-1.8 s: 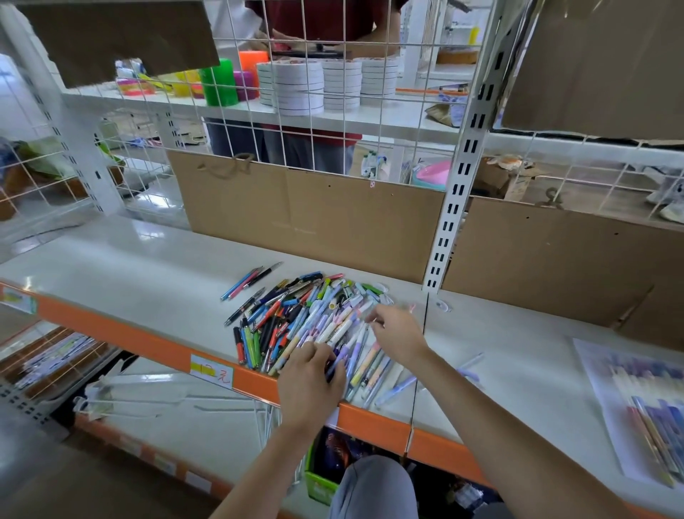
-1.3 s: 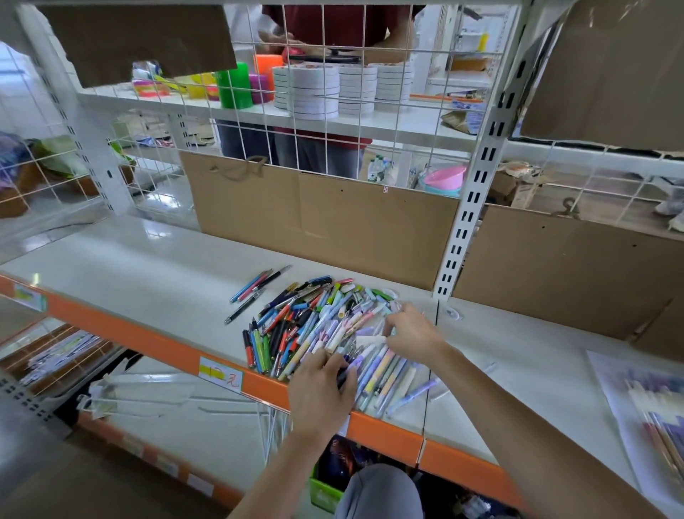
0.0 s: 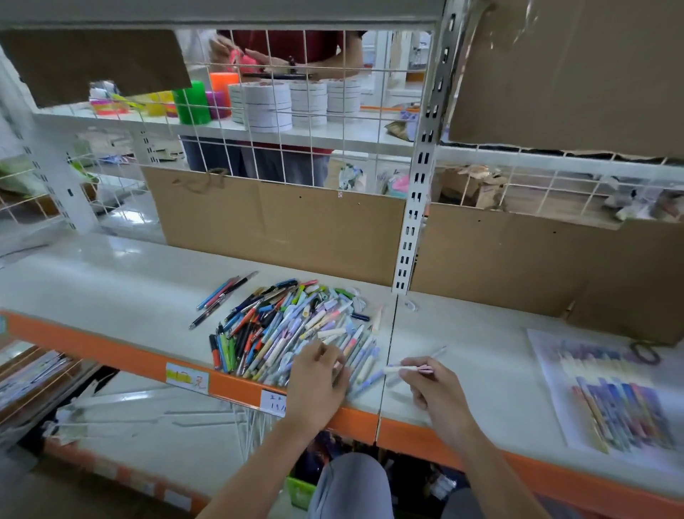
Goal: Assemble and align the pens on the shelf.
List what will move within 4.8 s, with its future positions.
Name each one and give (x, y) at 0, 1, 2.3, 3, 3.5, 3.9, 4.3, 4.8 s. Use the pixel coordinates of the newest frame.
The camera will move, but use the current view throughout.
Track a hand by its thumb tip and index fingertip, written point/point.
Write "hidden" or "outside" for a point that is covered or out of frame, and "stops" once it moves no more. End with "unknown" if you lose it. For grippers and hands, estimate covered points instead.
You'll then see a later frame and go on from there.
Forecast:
white pen cap with pink tip: (407, 369) (432, 341) (564, 367) (562, 368) hidden hidden hidden hidden
pink and yellow pen: (346, 351) (372, 364) (568, 392) (577, 414) stops
white pen cap with pink tip: (377, 320) (377, 320) (377, 320) (377, 320) (380, 319) (386, 331) (421, 345) (469, 335)
left hand: (344, 365)/(342, 362) (360, 366)/(363, 373) (431, 378)/(433, 371) (311, 370)/(314, 361) (296, 371)/(297, 368) (327, 312)/(322, 306) (333, 315)/(327, 318) (392, 356)/(394, 360)
right hand: (402, 372)/(400, 369) (422, 335)/(419, 343) (566, 384)/(570, 369) (388, 362)/(383, 356) (375, 317)/(383, 322) (389, 339)/(393, 339) (413, 360)/(417, 362) (458, 328)/(447, 334)

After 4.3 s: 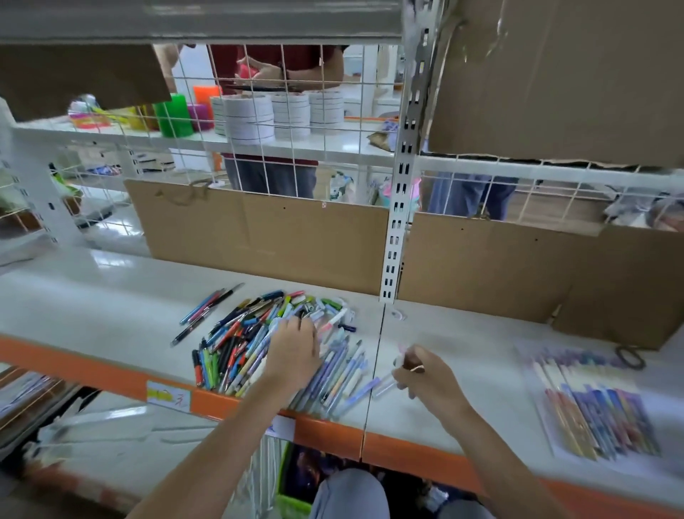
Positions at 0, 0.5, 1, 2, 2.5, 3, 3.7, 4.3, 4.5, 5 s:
white pen cap with pink tip: (405, 356) (451, 346) (471, 343) (455, 351) (517, 351) (540, 370) (545, 374) hidden hidden hidden
pink and yellow pen: hidden (381, 370) (412, 366) (407, 368) (477, 399) (549, 397) (566, 422) stops
left hand: (317, 327)/(312, 330) (374, 369)/(377, 373) (397, 364)/(407, 376) (392, 361)/(399, 371) (454, 394)/(452, 399) (423, 397)/(436, 382) (332, 385)/(332, 380) (297, 366)/(296, 364) (304, 368)/(301, 369) (288, 358)/(279, 366)
right hand: (398, 372)/(401, 374) (441, 339)/(429, 346) (462, 332)/(451, 344) (438, 344)/(430, 354) (479, 370)/(481, 381) (548, 389)/(549, 376) (406, 386)/(400, 379) (376, 377)/(370, 373) (363, 368)/(360, 368) (316, 327)/(311, 322)

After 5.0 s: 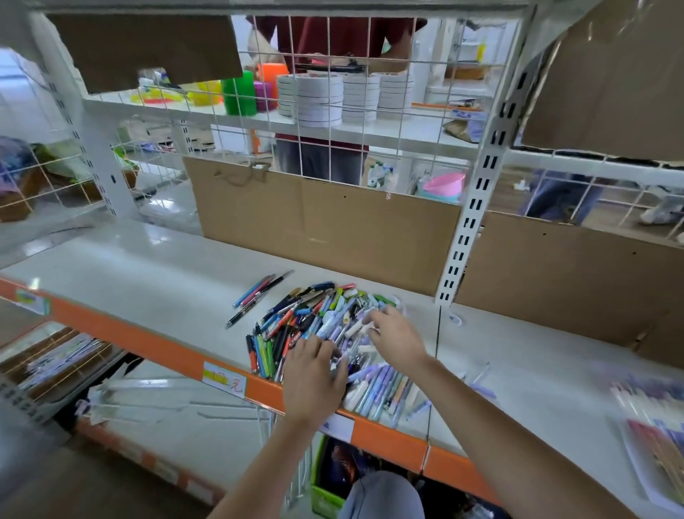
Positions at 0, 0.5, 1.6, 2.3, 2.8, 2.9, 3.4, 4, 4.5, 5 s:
white pen cap with purple tip: (367, 324) (377, 331) (489, 379) (518, 360) (558, 364) (576, 364) (619, 402) hidden hidden hidden
purple patterned pen: hidden (367, 371) (439, 386) (477, 389) (520, 420) (565, 439) (605, 452) (652, 468) stops
left hand: (343, 355)/(333, 361) (352, 358)/(339, 364) (429, 385)/(424, 382) (461, 382)/(472, 406) (503, 408)/(490, 401) (498, 410)/(495, 401) (507, 422)/(506, 404) (392, 384)/(388, 375) (382, 377)/(376, 372) (382, 378)/(375, 372)
right hand: (372, 325)/(365, 319) (384, 329)/(387, 330) (504, 378)/(507, 384) (498, 361)/(485, 373) (529, 378)/(525, 395) (556, 384)/(567, 412) (641, 424)/(639, 413) (485, 399)/(474, 392) (434, 377)/(434, 383) (442, 384)/(460, 394)

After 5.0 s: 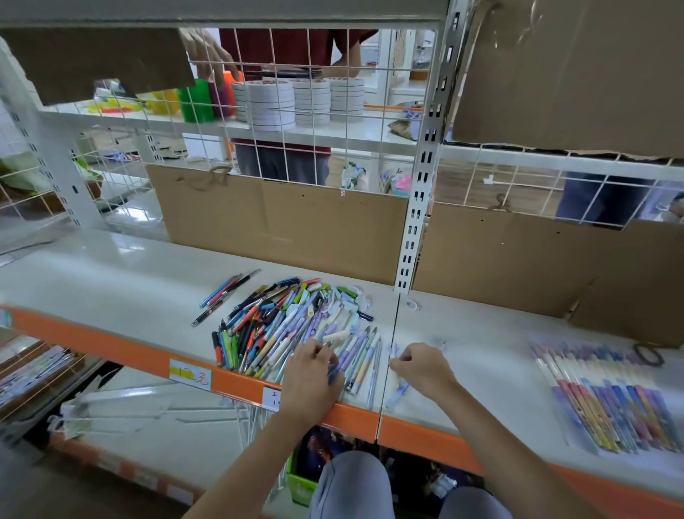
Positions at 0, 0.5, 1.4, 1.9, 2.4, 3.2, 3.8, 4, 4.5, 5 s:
white pen cap with blue tip: (393, 354) (416, 364) (432, 364) (400, 368) (383, 369) stops
left hand: (341, 361)/(336, 356) (365, 366)/(359, 360) (384, 382)/(381, 371) (330, 379)/(329, 374) (334, 369)/(335, 367) (287, 329)/(282, 322) (315, 348)/(310, 348) (308, 346)/(302, 358) (310, 338)/(311, 334) (293, 329)/(290, 327)
right hand: (397, 362)/(411, 369) (407, 378)/(413, 378) (426, 375)/(429, 382) (398, 373)/(401, 370) (378, 371)/(384, 372) (377, 371)/(383, 366) stops

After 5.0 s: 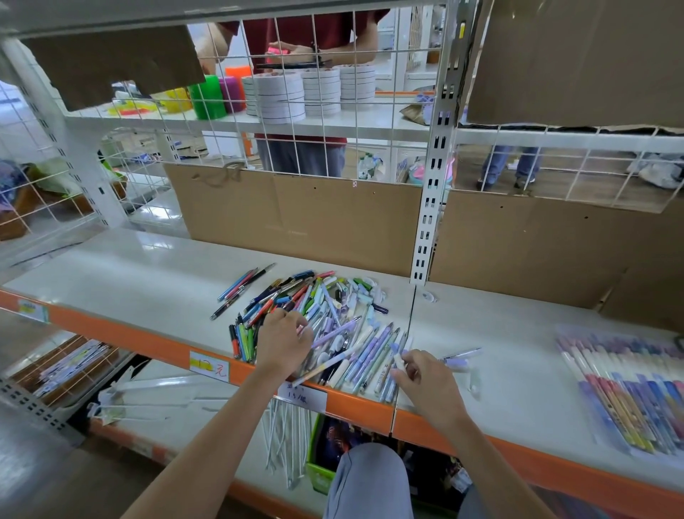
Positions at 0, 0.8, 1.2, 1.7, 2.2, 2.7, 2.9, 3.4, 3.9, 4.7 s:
white pen cap with blue tip: (398, 358) (400, 334) hidden hidden hidden hidden hidden hidden hidden hidden
left hand: (306, 322)/(304, 320) (308, 332)/(307, 332) (321, 329)/(320, 334) (342, 350)/(330, 350) (328, 334)/(320, 345) (327, 336)/(321, 343) (320, 334)/(319, 340) (300, 330)/(304, 328) (326, 330)/(322, 329) (317, 344)/(314, 351)
right hand: (392, 363)/(397, 356) (394, 331)/(397, 326) (369, 327)/(361, 325) (383, 315)/(379, 315) (354, 306)/(352, 309) (348, 322)/(352, 323) (360, 322)/(368, 324) (387, 337)/(399, 340) (370, 333)/(379, 346) (394, 345)/(403, 360)

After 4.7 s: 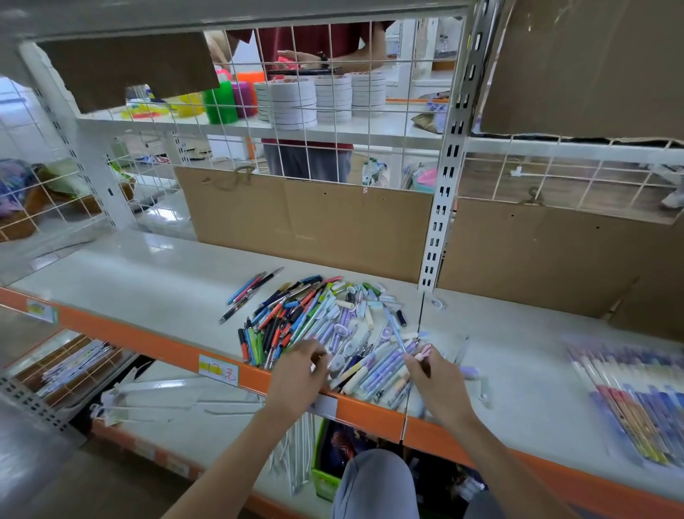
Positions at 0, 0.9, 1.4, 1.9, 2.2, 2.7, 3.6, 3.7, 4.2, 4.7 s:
white pen cap with pink tip: (420, 355) (424, 339) (433, 326) (436, 320) (465, 334) (571, 367) hidden hidden hidden hidden
pink and yellow pen: hidden (361, 355) (377, 355) (402, 342) (433, 367) (586, 401) (658, 433) (666, 437) stops
left hand: (327, 350)/(323, 357) (364, 355)/(363, 356) (372, 354)/(374, 355) (395, 341)/(396, 357) (429, 356)/(426, 374) (495, 387)/(484, 383) (496, 388)/(483, 378) (491, 389)/(484, 381) (369, 380)/(369, 373) (367, 365)/(355, 365)
right hand: (405, 352)/(414, 367) (412, 334)/(412, 354) (423, 322)/(417, 332) (424, 313)/(419, 334) (430, 343)/(434, 362) (572, 381)/(582, 392) (621, 393)/(608, 385) (577, 387)/(566, 383) (455, 376)/(449, 366) (402, 365)/(400, 363)

